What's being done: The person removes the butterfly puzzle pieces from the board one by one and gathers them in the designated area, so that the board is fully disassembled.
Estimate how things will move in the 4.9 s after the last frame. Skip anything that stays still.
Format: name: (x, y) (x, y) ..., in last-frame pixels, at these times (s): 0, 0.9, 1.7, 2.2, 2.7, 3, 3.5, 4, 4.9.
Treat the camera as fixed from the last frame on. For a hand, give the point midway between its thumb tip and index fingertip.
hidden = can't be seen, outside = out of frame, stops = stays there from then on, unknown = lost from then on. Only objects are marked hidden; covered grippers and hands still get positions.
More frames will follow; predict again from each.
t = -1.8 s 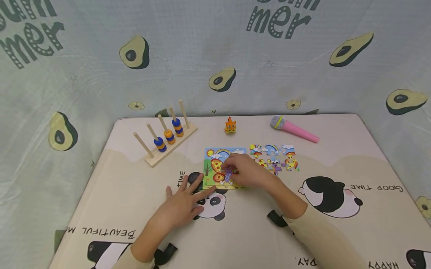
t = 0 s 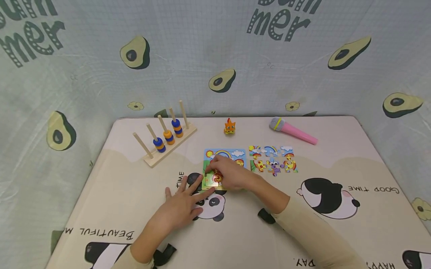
green corner puzzle piece with butterfly's lower left wing: (212, 180) (212, 180) (212, 179) (218, 178) (231, 178) (241, 176) (253, 178) (259, 180) (260, 182)
right hand: (211, 179) (208, 180) (210, 180) (215, 178) (228, 178) (239, 176) (251, 178) (257, 181) (258, 182)

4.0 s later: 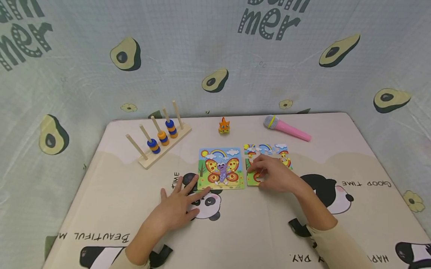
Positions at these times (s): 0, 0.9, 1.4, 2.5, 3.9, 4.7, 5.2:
right hand: (252, 179) (253, 181) (252, 181) (251, 182) (218, 178) stops

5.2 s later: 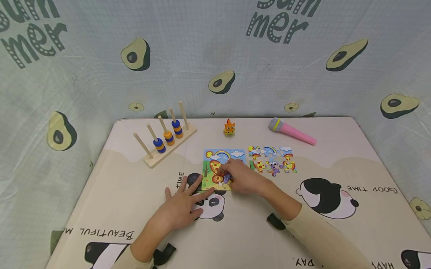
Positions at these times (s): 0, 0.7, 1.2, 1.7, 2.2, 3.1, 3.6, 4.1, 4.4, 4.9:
puzzle piece with butterfly's purple lower body: (225, 181) (224, 181) (225, 181) (224, 181) (224, 182) (227, 180) (231, 180) (239, 180) (247, 179) (261, 179)
right hand: (223, 180) (223, 180) (222, 180) (222, 180) (222, 183) (225, 182) (230, 180) (238, 180) (244, 180) (259, 179)

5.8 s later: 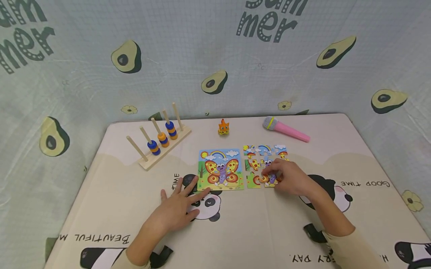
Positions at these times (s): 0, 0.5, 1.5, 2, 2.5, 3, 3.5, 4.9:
right hand: (267, 180) (267, 181) (261, 178) (244, 176) (232, 179) stops

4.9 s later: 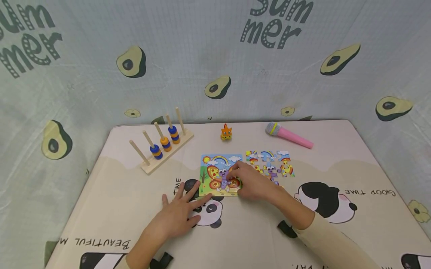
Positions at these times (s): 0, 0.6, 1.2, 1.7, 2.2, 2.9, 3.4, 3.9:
green corner puzzle piece with butterfly's lower right wing: (234, 185) (235, 185) (241, 183) (255, 185) (273, 186) (291, 188) (292, 188) hidden
right hand: (231, 186) (231, 186) (238, 184) (252, 186) (268, 186) (285, 188) (285, 189) unknown

